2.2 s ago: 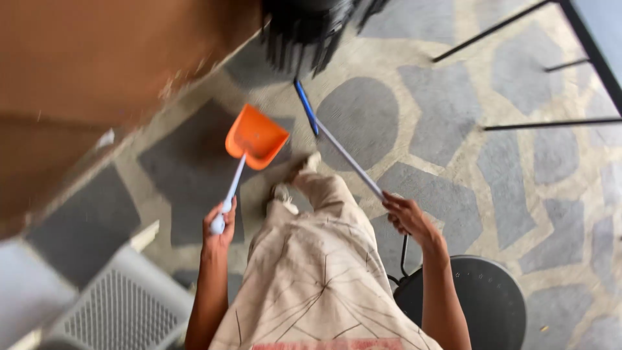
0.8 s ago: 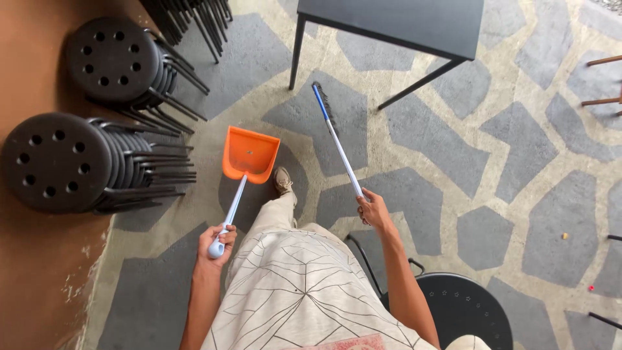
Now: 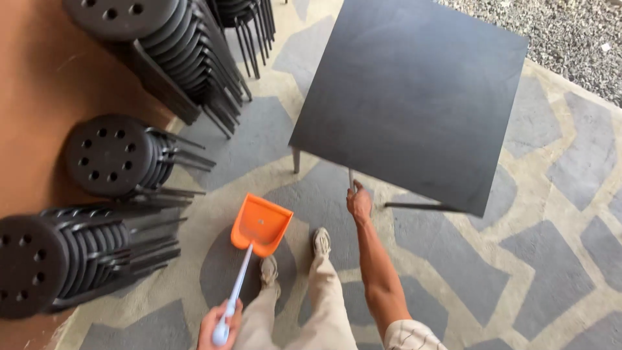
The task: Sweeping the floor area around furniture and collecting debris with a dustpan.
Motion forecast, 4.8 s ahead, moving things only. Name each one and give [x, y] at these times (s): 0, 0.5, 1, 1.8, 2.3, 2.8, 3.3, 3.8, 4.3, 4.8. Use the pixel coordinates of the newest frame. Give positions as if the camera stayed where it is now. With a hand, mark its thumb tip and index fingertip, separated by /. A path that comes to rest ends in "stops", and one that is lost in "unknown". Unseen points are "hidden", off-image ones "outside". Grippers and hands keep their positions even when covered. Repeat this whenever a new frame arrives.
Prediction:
orange dustpan with long handle: [259, 230] [286, 227] [276, 247] [269, 266] [262, 277] [257, 296] [254, 307] [222, 320] [225, 305] [222, 290]
blue broom with black bristles: [351, 175] [349, 179] [343, 187] [318, 251] [307, 266] [333, 255] [255, 323] [246, 253] [271, 141] [256, 203]
left hand: [227, 304]/[239, 300] [260, 300]/[260, 296] [260, 309]/[261, 308] [251, 298]/[252, 294] [241, 315]/[243, 315] [212, 342]/[214, 329] [230, 305]/[234, 306] outside outside outside/[204, 344]
right hand: [349, 188]/[354, 183] [370, 231]/[368, 228] [398, 269]/[395, 259] [364, 309]/[361, 311] [394, 329]/[389, 313] [363, 296]/[360, 296] outside [311, 303]/[313, 288] [299, 191]/[300, 180] [309, 229]/[310, 232]

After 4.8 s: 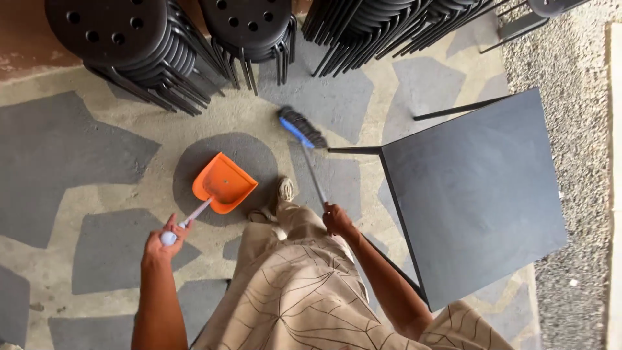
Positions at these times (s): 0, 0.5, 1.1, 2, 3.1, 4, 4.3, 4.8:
orange dustpan with long handle: [222, 187] [220, 188] [221, 189] [214, 191] [204, 216] [194, 211] [198, 220] [185, 235]
blue broom with black bristles: [307, 157] [240, 187] [326, 139] [286, 157] [204, 139] [196, 186] [225, 138] [196, 240]
left hand: [176, 227]/[175, 210] [177, 223]/[175, 207] [184, 226]/[182, 210] [185, 227]/[183, 214] [197, 268]/[192, 258] [175, 276]/[172, 262] [168, 275]/[170, 263] [158, 263]/[165, 257]
right hand: [324, 212]/[321, 214] [316, 214]/[309, 213] [347, 175]/[343, 184] [359, 194]/[352, 195] [270, 180]/[261, 168] [289, 191]/[283, 186] [278, 178]/[273, 169] [268, 240]/[264, 235]

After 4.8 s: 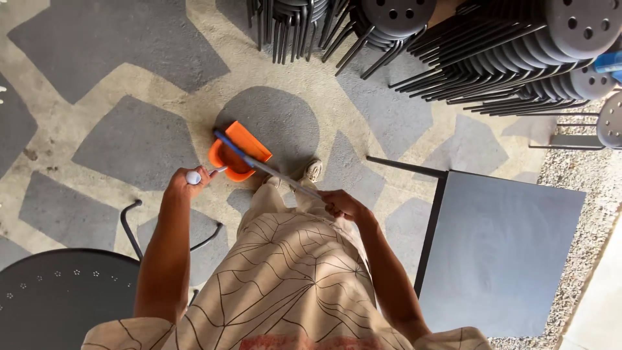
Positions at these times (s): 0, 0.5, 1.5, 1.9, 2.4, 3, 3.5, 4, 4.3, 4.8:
orange dustpan with long handle: [235, 157] [220, 159] [234, 150] [299, 209] [328, 324] outside outside outside outside outside
blue broom with black bristles: [259, 165] [272, 131] [286, 190] [347, 329] outside outside outside outside outside outside
left hand: [201, 168]/[209, 167] [181, 187]/[186, 182] [190, 192]/[195, 182] [240, 205]/[252, 196] [305, 312]/[312, 299] outside outside outside outside outside
right hand: [323, 198]/[316, 193] [317, 196]/[312, 189] [338, 314]/[332, 300] outside outside outside outside outside outside outside

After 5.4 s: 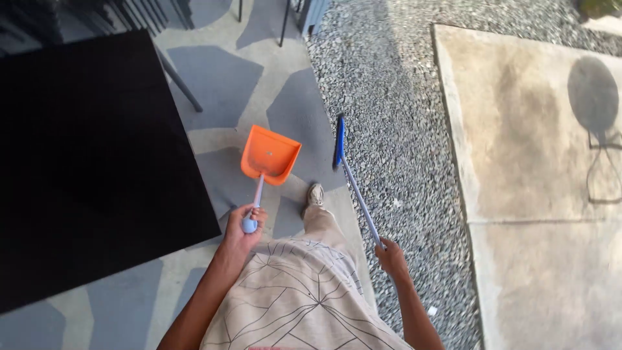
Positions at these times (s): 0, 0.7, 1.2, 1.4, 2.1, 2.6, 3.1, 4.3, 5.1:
orange dustpan with long handle: [268, 160] [244, 131] [229, 106] [235, 111] [251, 101] [234, 88] [244, 101] [226, 87] [245, 111]
blue broom with black bristles: [346, 167] [284, 65] outside outside outside [265, 4] outside outside outside
left hand: [255, 209]/[255, 211] [250, 191]/[251, 193] [264, 162]/[266, 165] [279, 169]/[282, 170] [286, 149]/[287, 152] [283, 145]/[284, 145] [288, 154]/[290, 158] [278, 148]/[280, 147] [291, 165]/[294, 163]
right hand: [378, 250]/[379, 242] [332, 121]/[331, 120] [294, 40]/[294, 41] [285, 19]/[286, 19] [320, 23]/[317, 23] [294, 41]/[293, 43] [294, 23]/[295, 18] outside [277, 49]/[274, 31]

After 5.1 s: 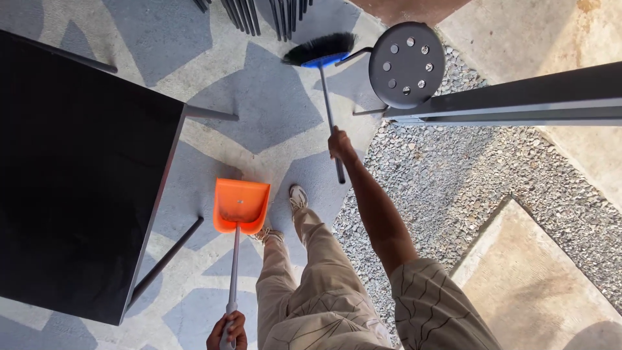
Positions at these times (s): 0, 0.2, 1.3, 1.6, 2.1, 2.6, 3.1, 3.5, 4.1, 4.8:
orange dustpan with long handle: [240, 211] [237, 221] [236, 215] [238, 224] [226, 241] [218, 264] [214, 274] [223, 290] [229, 289] [240, 279]
blue broom with black bristles: [324, 84] [303, 119] [331, 143] [345, 114] [340, 142] [279, 220] [235, 279] [299, 222] [264, 287] [320, 177]
left hand: [225, 315]/[229, 314] [223, 311]/[227, 310] [211, 333]/[221, 314] [192, 324]/[202, 308] [184, 317]/[187, 316] [180, 301]/[183, 302] [176, 314]/[181, 309] outside/[194, 340] [200, 320]/[204, 320] [218, 319]/[224, 312]
right hand: [327, 158]/[337, 143] [326, 171]/[322, 173] [370, 229]/[367, 218] [381, 199]/[375, 181] [364, 206]/[363, 197] [329, 258]/[327, 259] [323, 303]/[316, 293] [358, 281]/[354, 265] [322, 308]/[320, 307] [362, 223]/[360, 211]

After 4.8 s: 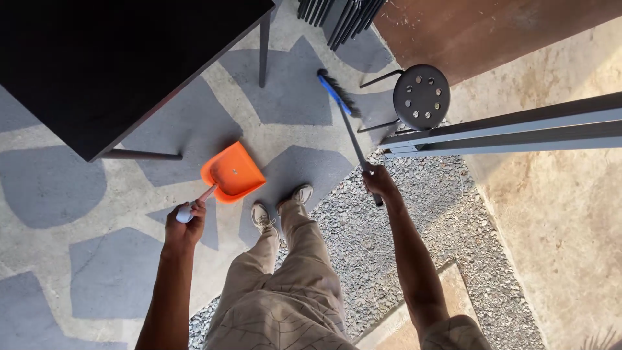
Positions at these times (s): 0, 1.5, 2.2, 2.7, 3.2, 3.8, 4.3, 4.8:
orange dustpan with long handle: [229, 175] [235, 191] [222, 192] [240, 173] [251, 156] [240, 145] [235, 148] [241, 160]
blue broom with black bristles: [345, 118] [285, 177] [266, 139] [268, 130] [292, 118] [328, 102] [274, 139] [286, 122]
left hand: [189, 200]/[197, 198] [209, 205]/[215, 203] [196, 231]/[201, 230] [222, 197]/[224, 200] [220, 199]/[221, 198] [207, 181]/[210, 180] [198, 180]/[203, 178] [198, 197]/[200, 197]
right hand: [362, 172]/[361, 165] [329, 215]/[325, 215] [325, 192]/[323, 179] [314, 157]/[315, 158] [388, 144]/[381, 148] [357, 138]/[357, 137] [353, 150]/[344, 148] [326, 136]/[326, 141]

